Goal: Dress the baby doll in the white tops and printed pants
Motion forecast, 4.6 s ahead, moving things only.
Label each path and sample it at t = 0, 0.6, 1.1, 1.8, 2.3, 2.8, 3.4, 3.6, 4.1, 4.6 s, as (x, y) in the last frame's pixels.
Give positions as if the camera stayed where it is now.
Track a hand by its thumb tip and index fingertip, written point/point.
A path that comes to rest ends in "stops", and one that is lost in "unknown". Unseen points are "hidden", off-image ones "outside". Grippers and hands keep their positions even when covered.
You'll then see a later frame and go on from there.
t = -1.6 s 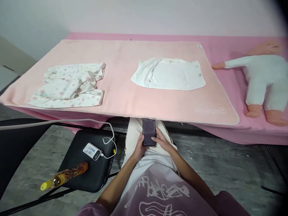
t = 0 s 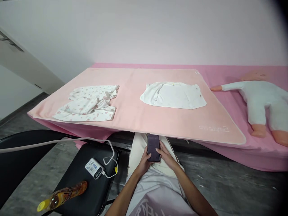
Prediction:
right hand: (156, 149)/(155, 139) (156, 151)/(154, 140) (158, 149)/(156, 141) (155, 155)/(154, 141) stops

